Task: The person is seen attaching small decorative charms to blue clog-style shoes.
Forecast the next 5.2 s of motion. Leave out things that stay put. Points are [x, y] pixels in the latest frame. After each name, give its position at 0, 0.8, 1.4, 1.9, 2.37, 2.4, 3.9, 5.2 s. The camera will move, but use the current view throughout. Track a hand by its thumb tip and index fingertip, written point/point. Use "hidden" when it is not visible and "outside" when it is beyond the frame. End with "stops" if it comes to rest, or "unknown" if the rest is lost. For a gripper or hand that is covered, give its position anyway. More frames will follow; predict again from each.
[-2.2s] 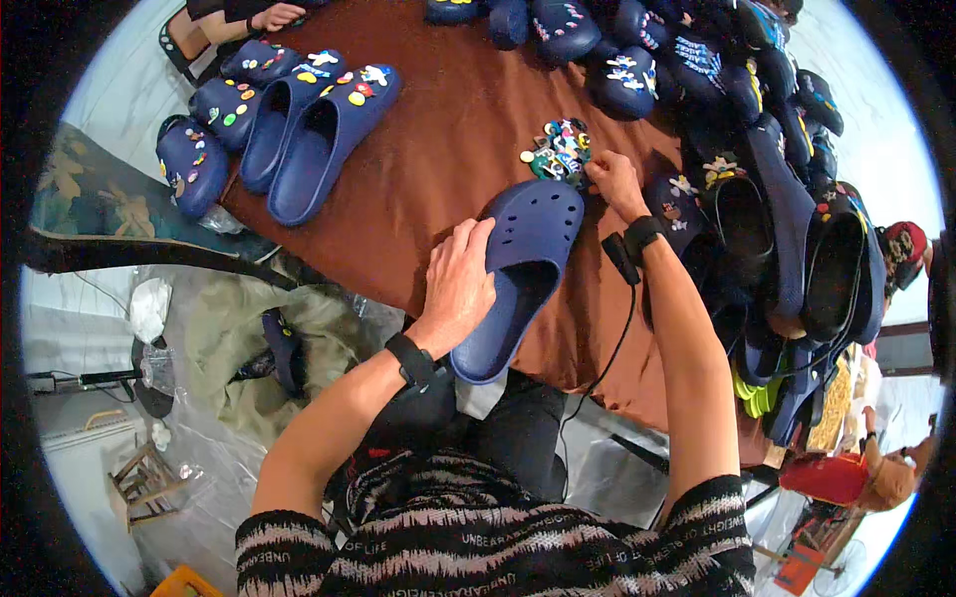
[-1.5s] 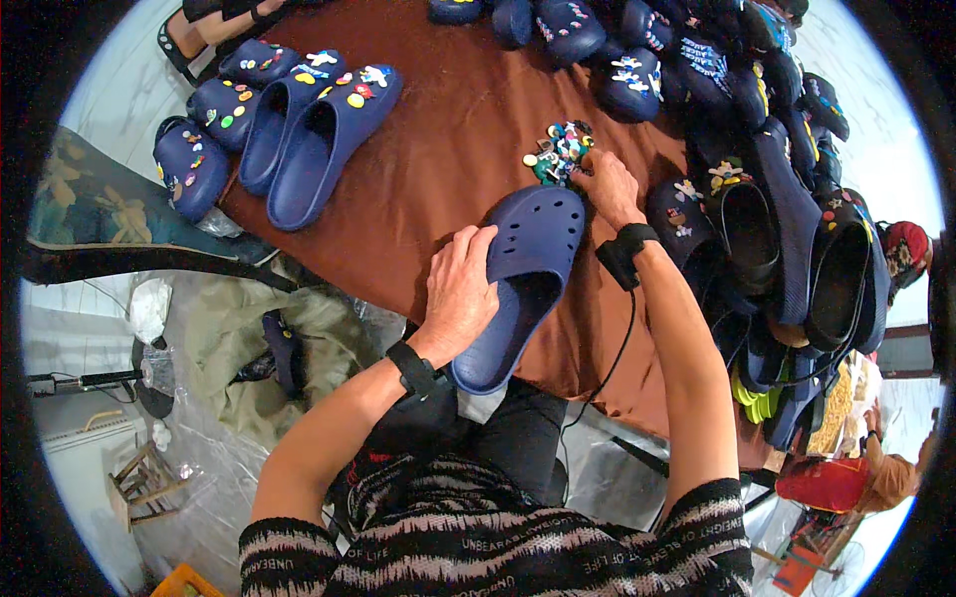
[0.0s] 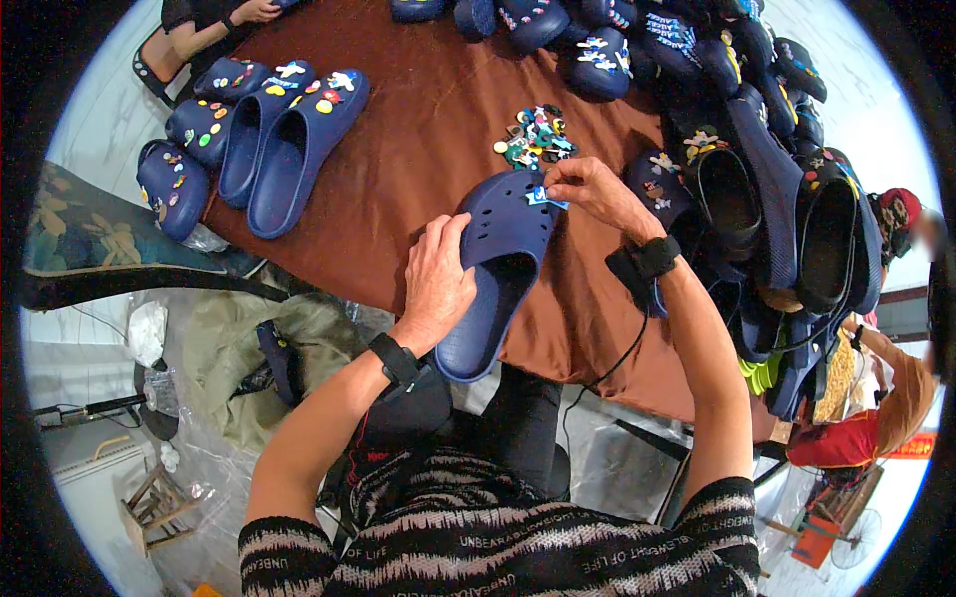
blue and white lettering charm: [544, 197] [543, 226] [538, 228] [534, 225] [543, 228] stops
right hand: [548, 194]/[551, 194] [546, 222]/[549, 229] [538, 224]/[559, 220] [541, 220]/[549, 215] [551, 175]/[551, 162] [551, 177]/[551, 163] [547, 209]/[553, 210] [543, 214]/[552, 205]

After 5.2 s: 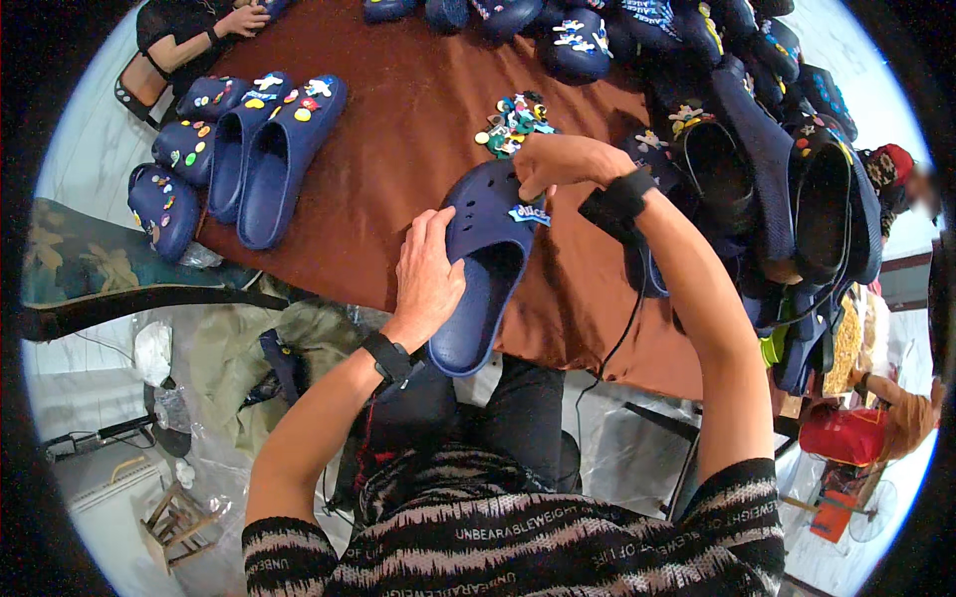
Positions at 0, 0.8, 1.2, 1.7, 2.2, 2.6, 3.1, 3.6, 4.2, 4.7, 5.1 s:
light green charm: [523, 194] [515, 197] [521, 196] [525, 194] [550, 186] [530, 185] [512, 177] [498, 181] [486, 189] stops
left hand: [455, 260]/[447, 209] [456, 255]/[443, 204] [486, 224]/[483, 200] [487, 216]/[487, 198] [482, 219]/[485, 199] [486, 225]/[487, 200] [487, 225]/[489, 201] [484, 222]/[469, 184] [482, 223]/[474, 189] stops
right hand: [530, 201]/[539, 192] [518, 203]/[541, 192] [520, 196]/[548, 218] [531, 198]/[546, 193] [550, 183]/[552, 189] [535, 179]/[544, 197] [516, 172]/[535, 188] [505, 184]/[526, 190] [495, 189]/[519, 185] [492, 181]/[513, 184] [492, 183]/[493, 178]

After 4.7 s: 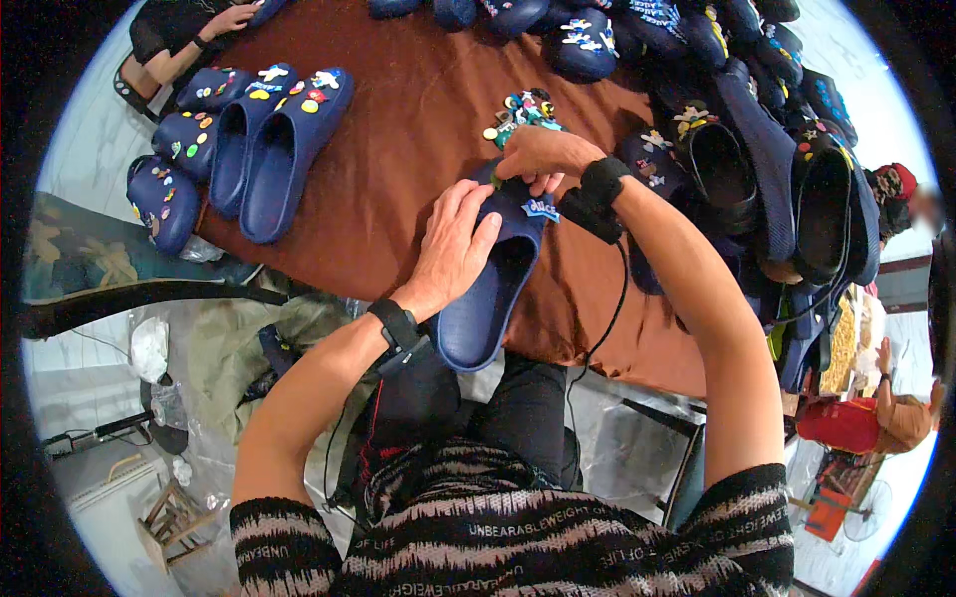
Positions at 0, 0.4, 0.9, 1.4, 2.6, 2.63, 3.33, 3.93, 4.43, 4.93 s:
right hand: [499, 177]/[519, 180] [499, 179]/[499, 174] [503, 180]/[511, 174] [507, 177]/[503, 166] [511, 173]/[500, 165] [509, 174]/[498, 167] [527, 196]/[507, 190] [510, 174]/[513, 166] [552, 126]/[551, 122] [495, 151]/[502, 133]

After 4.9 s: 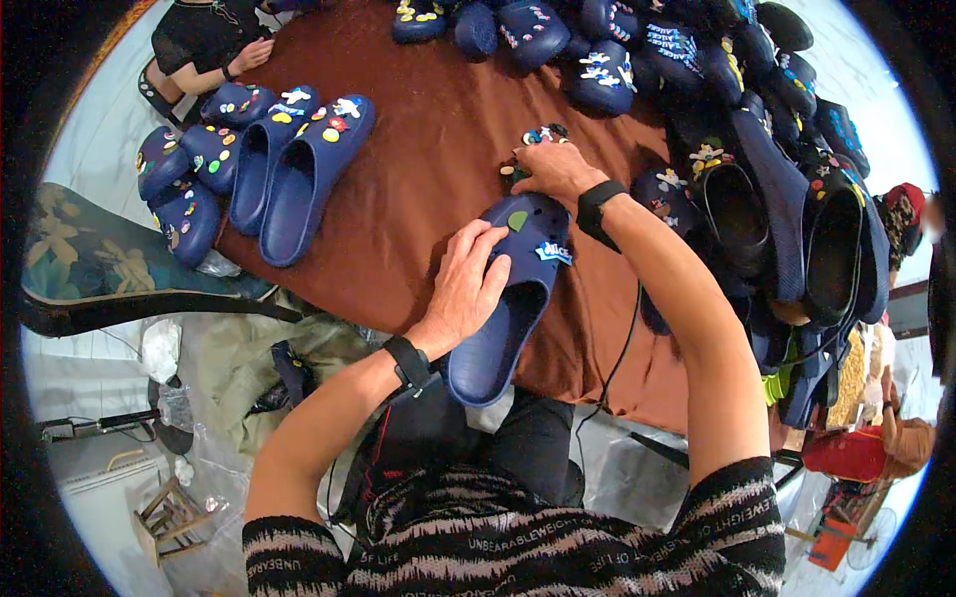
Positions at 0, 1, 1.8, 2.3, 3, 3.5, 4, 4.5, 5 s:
dark green round charm: hidden [545, 172] [550, 217] stops
right hand: [516, 187]/[523, 169] [541, 168]/[541, 162] [572, 233]/[562, 221] [574, 248]/[562, 227] [553, 214]/[559, 216] [548, 217]/[569, 219] [544, 218]/[569, 225] [553, 211]/[563, 226] [545, 212]/[571, 236]

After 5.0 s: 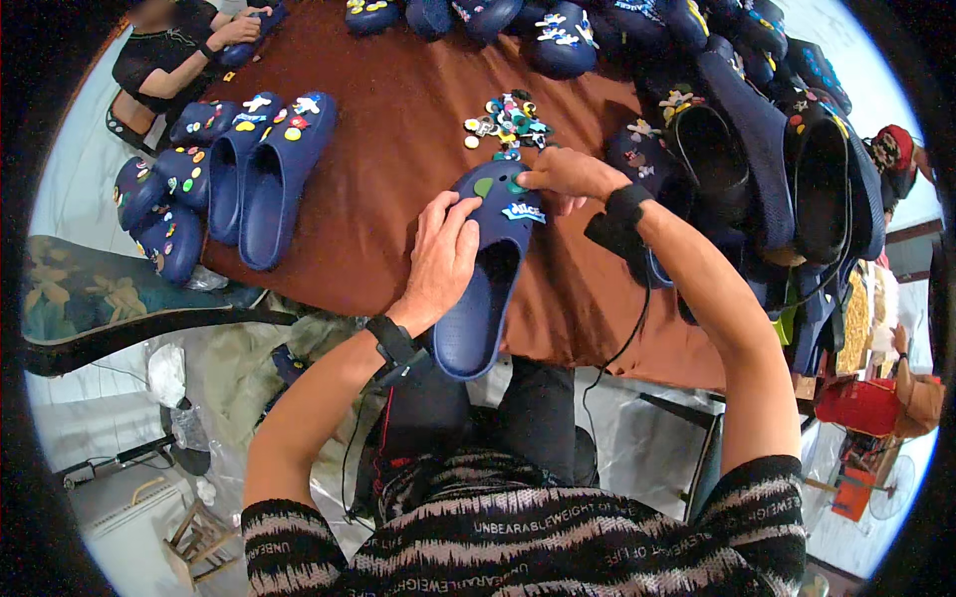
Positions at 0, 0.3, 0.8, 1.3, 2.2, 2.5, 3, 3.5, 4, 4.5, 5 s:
small teal-blue charm: hidden hidden [545, 147] [545, 153] [521, 148] [514, 146] [505, 156] [526, 151] [528, 152] [511, 161] [502, 159]
right hand: [515, 178]/[546, 198] [525, 176]/[541, 195] [512, 182]/[518, 172] [545, 174]/[547, 173] [525, 145]/[522, 146] [515, 150]/[512, 148] [518, 174]/[514, 165] [533, 152]/[526, 153] [538, 147]/[531, 156] [517, 169]/[517, 165] [517, 172]/[511, 164]

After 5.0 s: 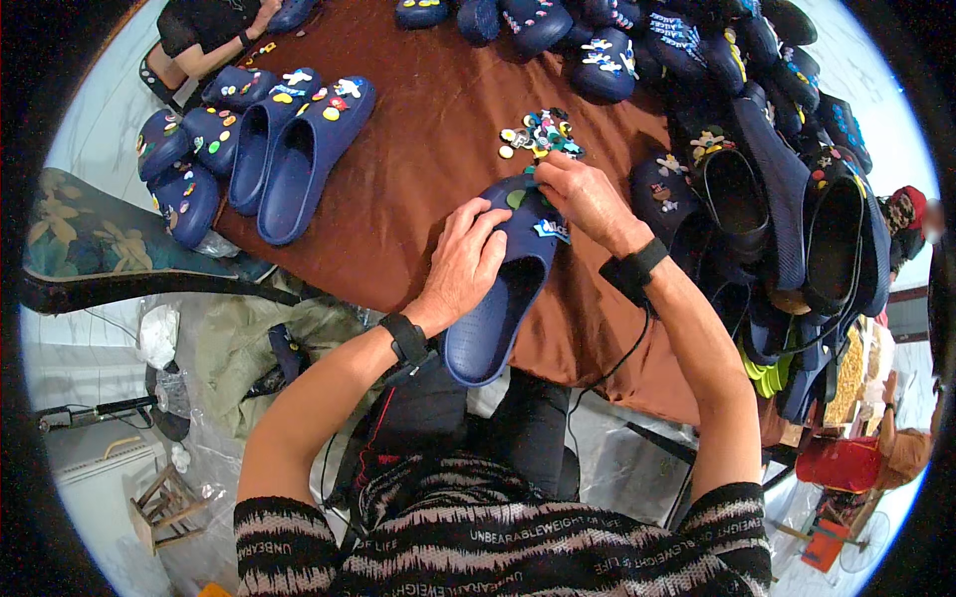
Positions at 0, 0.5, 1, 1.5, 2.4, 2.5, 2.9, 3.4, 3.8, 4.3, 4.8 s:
small teal-blue charm: [533, 173] [531, 193] stops
small white and dark charm: hidden hidden hidden hidden hidden hidden hidden [570, 172] [562, 171] [568, 189] [551, 209]
right hand: [546, 188]/[540, 180] [548, 207]/[546, 200] [566, 190]/[554, 186] [537, 193]/[541, 186] [528, 194]/[531, 184] [529, 200]/[533, 184] [548, 181]/[553, 192] [590, 199]/[585, 189] [558, 179]/[566, 165] [576, 182]/[573, 192] [556, 208]/[560, 224]

